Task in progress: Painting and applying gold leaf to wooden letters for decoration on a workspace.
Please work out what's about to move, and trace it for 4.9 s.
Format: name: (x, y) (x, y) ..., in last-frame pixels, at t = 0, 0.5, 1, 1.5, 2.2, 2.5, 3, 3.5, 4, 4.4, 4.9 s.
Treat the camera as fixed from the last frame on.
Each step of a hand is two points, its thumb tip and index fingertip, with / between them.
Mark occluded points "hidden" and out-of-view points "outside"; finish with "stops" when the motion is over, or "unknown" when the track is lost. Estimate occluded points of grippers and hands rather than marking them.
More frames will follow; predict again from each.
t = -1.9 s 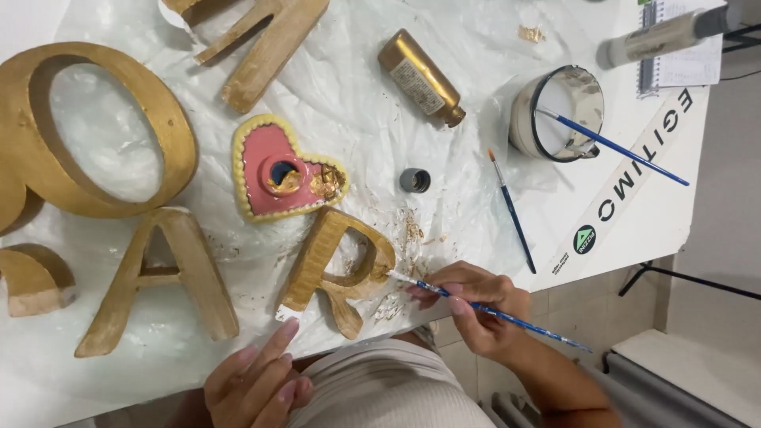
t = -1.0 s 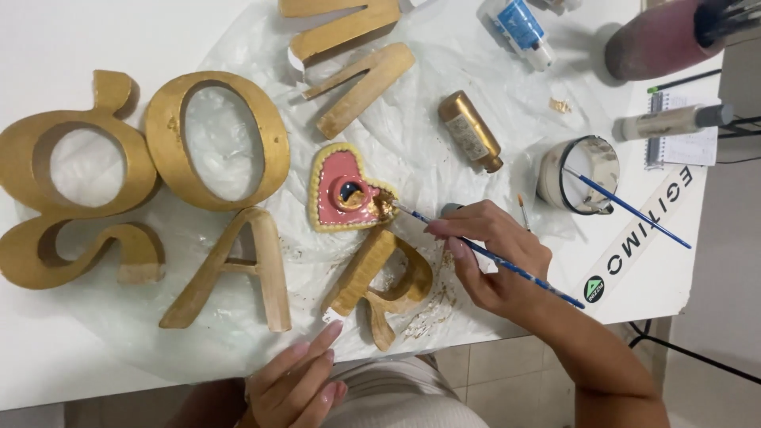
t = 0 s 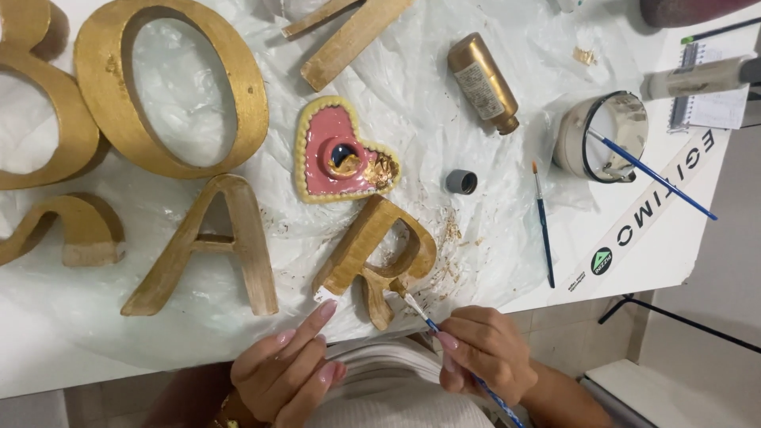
long blue paint-speckled paintbrush: (470, 370) (484, 368) (503, 364) (516, 360) (543, 343) (537, 335) (538, 335) (516, 307) (533, 343) (520, 364) (496, 378)
right hand: (450, 347)/(450, 339) (473, 351)/(463, 341) (487, 352)/(476, 338) (490, 326)/(480, 328) (499, 307)/(490, 301) (490, 298)/(479, 292) (494, 302)/(471, 292) (473, 272)/(467, 266) (496, 309)/(489, 300) (483, 328)/(480, 325) (478, 365)/(468, 342)

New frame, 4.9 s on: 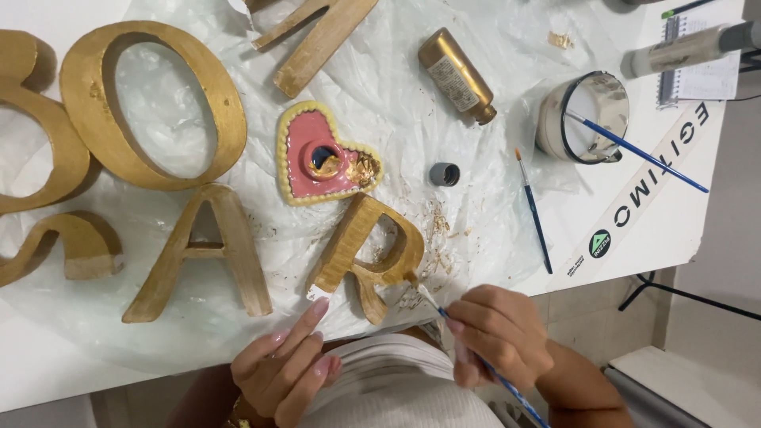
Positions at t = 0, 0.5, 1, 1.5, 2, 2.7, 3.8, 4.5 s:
long blue paint-speckled paintbrush: (485, 361) (501, 204) (467, 171) (470, 178) (515, 309) (440, 349) (481, 264) (484, 331)
right hand: (467, 349)/(457, 328) (457, 228)/(433, 228) (426, 209)/(416, 216) (423, 223)/(407, 233) (439, 296)/(420, 297) (417, 334)/(386, 306) (428, 261)/(405, 265) (433, 311)/(411, 307)

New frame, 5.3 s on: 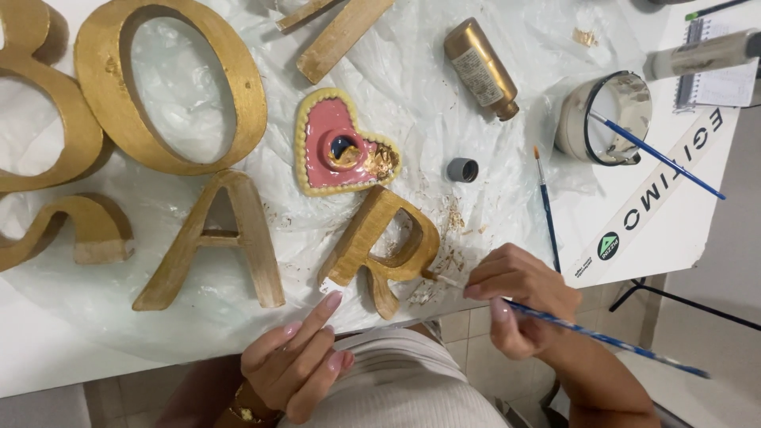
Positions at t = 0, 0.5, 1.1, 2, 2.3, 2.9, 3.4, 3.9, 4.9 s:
long blue paint-speckled paintbrush: (556, 321) (520, 310) (558, 270) (584, 257) (582, 263) (566, 275) (567, 275) (546, 240) (454, 347)
right hand: (492, 295)/(473, 297) (463, 291)/(440, 286) (488, 261)/(477, 259) (513, 243)/(505, 239) (505, 256)/(494, 256) (499, 269)/(484, 270) (502, 263)/(489, 261) (500, 248)/(505, 251) (436, 328)/(432, 331)

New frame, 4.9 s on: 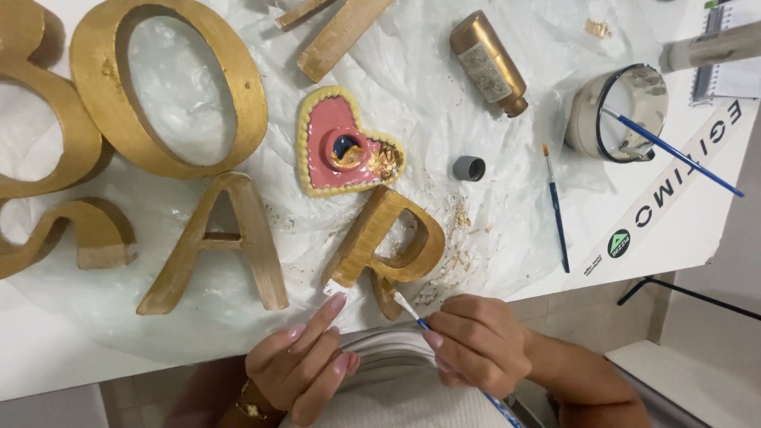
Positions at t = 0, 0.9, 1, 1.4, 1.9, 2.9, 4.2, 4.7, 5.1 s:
long blue paint-speckled paintbrush: (458, 354) (472, 385) (518, 342) (520, 316) (526, 320) (531, 309) (518, 296) (523, 277) (517, 276)
right hand: (439, 334)/(435, 337) (454, 353)/(442, 370) (476, 323)/(467, 333) (482, 310)/(470, 309) (466, 308)/(461, 306) (475, 299)/(459, 295) (453, 291)/(440, 287) (459, 265)/(448, 271) (448, 275)/(439, 270)

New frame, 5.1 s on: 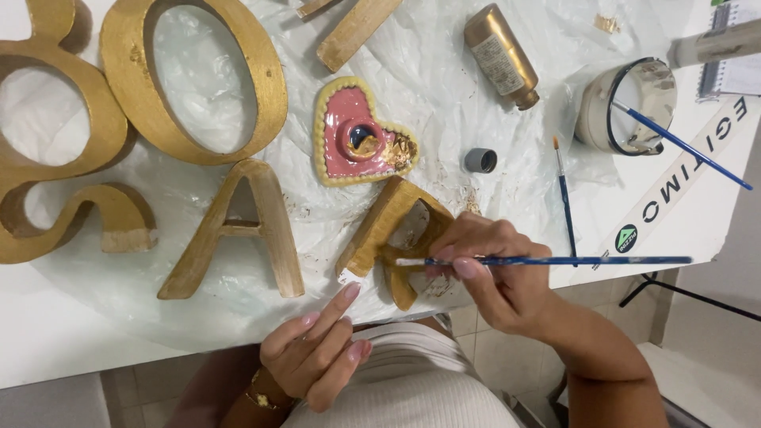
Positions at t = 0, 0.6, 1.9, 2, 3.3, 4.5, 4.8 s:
long blue paint-speckled paintbrush: (530, 260) (585, 278) (550, 331) (535, 330) (521, 344) (520, 364) (518, 370)
right hand: (462, 260)/(451, 255) (530, 268)/(512, 262) (478, 314)/(465, 312) (471, 309)/(460, 308) (482, 325)/(459, 313) (491, 339)/(463, 330) (477, 337)/(454, 342)

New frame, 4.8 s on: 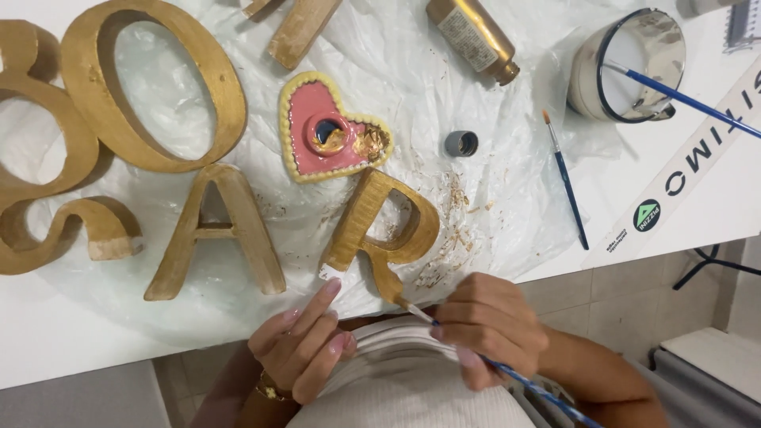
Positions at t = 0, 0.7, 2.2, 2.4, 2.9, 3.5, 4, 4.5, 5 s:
long blue paint-speckled paintbrush: (502, 366) (541, 235) (419, 246) (411, 239) (398, 213) (483, 189) (482, 169) (454, 255) (421, 256)
left hand: (348, 344)/(338, 343) (332, 381)/(321, 376) (317, 370)/(302, 372) stops
right hand: (458, 333)/(438, 338) (509, 239)/(506, 230) (391, 247)/(392, 246) (381, 243)/(380, 244) (366, 220)/(380, 218) (441, 161)/(449, 162) (441, 151)/(452, 155) (417, 270)/(412, 256) (396, 261)/(386, 260)

